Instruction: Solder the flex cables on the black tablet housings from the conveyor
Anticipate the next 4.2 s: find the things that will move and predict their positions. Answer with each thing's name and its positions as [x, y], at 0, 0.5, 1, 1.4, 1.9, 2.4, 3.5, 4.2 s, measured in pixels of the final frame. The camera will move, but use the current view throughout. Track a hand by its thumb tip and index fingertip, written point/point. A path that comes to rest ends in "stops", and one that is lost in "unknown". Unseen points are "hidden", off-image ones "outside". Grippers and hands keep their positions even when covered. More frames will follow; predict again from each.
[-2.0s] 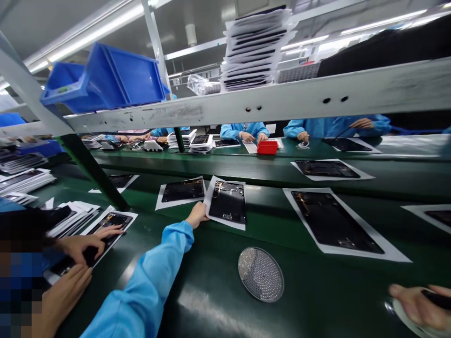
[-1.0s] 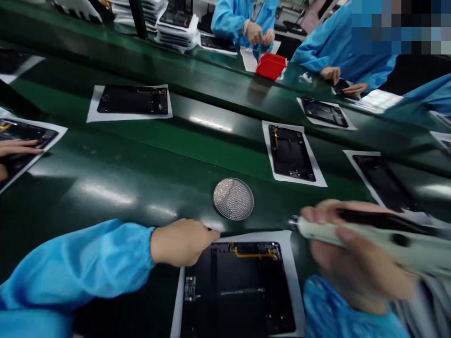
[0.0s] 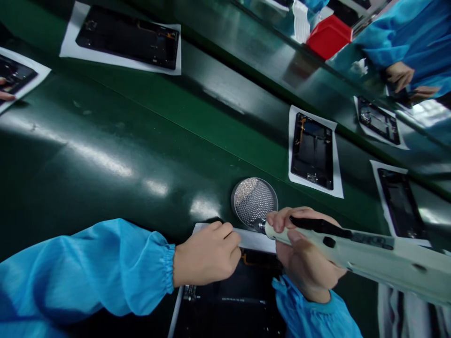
pale green electric screwdriver: [366, 255] outside outside [387, 337] [384, 334] [367, 320] [390, 266] [368, 258]
left hand: [236, 249]/[228, 252] [241, 251]/[235, 250] [242, 255]/[232, 254] [243, 259]/[235, 256] [242, 267]/[233, 260] [240, 265]/[232, 259] [241, 266]/[238, 256] [241, 267]/[239, 257]
right hand: [288, 229]/[300, 216] [320, 290]/[331, 273] [288, 279]/[301, 263] [290, 279]/[304, 264] [290, 280]/[303, 264] [281, 273]/[292, 259] [296, 230]/[311, 218] [288, 227]/[300, 221]

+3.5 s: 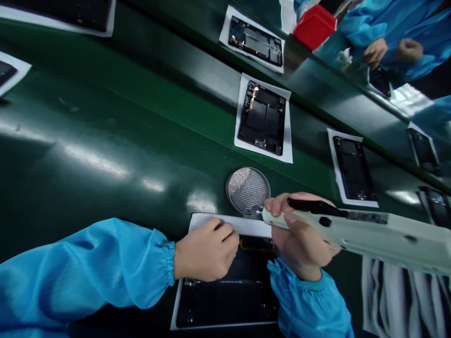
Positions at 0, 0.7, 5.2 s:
pale green electric screwdriver: [363, 233] [346, 228] hidden
left hand: [238, 252]/[235, 243] [237, 252]/[236, 243] [395, 200]/[354, 136]
right hand: [285, 211]/[297, 199] [278, 210]/[288, 202] unknown

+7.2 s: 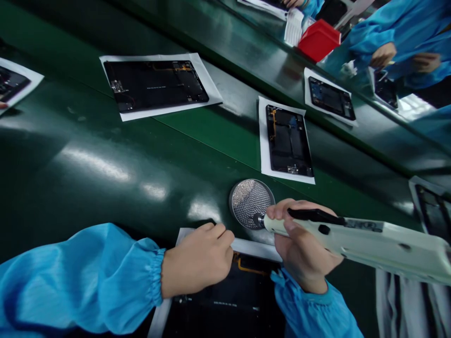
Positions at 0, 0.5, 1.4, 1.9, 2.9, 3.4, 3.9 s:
pale green electric screwdriver: [363, 240] outside [366, 330] [355, 335] [361, 255] [377, 295] [341, 324]
left hand: [224, 250]/[219, 254] [229, 255]/[226, 254] [234, 268]/[225, 265] [233, 271]/[225, 265] [230, 275]/[235, 259] [231, 271]/[230, 261] [230, 273]/[226, 265]
right hand: [282, 217]/[295, 207] [312, 293]/[326, 278] [275, 279]/[288, 267] [265, 276]/[276, 273] [288, 225]/[300, 217] [304, 256]/[324, 242] [266, 274]/[276, 261]

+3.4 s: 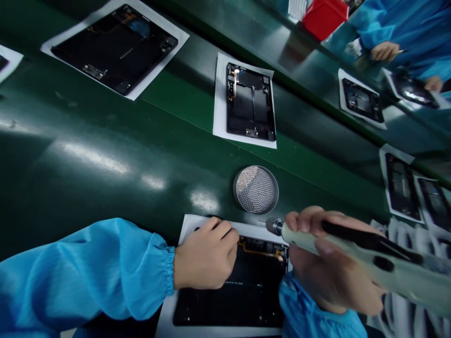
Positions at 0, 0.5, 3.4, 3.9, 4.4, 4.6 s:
pale green electric screwdriver: [384, 266] [349, 293] hidden hidden outside [427, 237]
black tablet housing on white sheet: hidden hidden outside [319, 337] outside [243, 312]
left hand: [236, 253]/[235, 244] [235, 255]/[231, 248] outside [274, 214]/[238, 195] [233, 238]/[240, 229] [240, 241]/[234, 242]
right hand: [311, 235]/[332, 220] [273, 254]/[285, 240] unknown

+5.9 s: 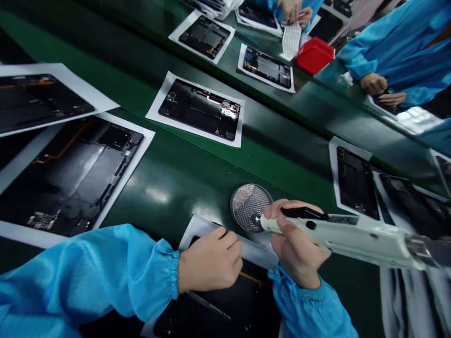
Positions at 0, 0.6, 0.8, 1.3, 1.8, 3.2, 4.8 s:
pale green electric screwdriver: [347, 235] [430, 333] [374, 289] [360, 282] [363, 281] [351, 238] hidden
left hand: [239, 260]/[232, 259] [227, 237]/[228, 240] [230, 236]/[232, 235] [236, 246]/[228, 245] [238, 256]/[229, 252] [235, 262]/[238, 246] [235, 260]/[228, 242]
right hand: [278, 216]/[288, 207] [307, 270]/[324, 254] [280, 249]/[294, 235] [275, 244]/[286, 232] [275, 246]/[285, 234] [283, 215]/[294, 205] unknown

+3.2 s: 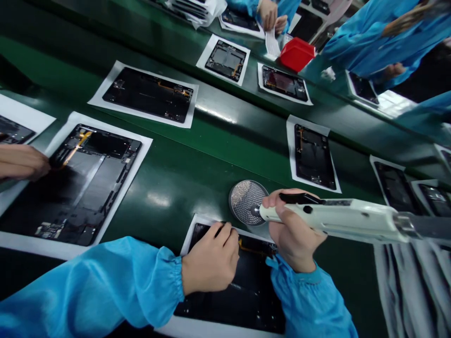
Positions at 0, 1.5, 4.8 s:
left hand: [238, 256]/[240, 240] [238, 254]/[230, 238] [242, 135]/[237, 135]

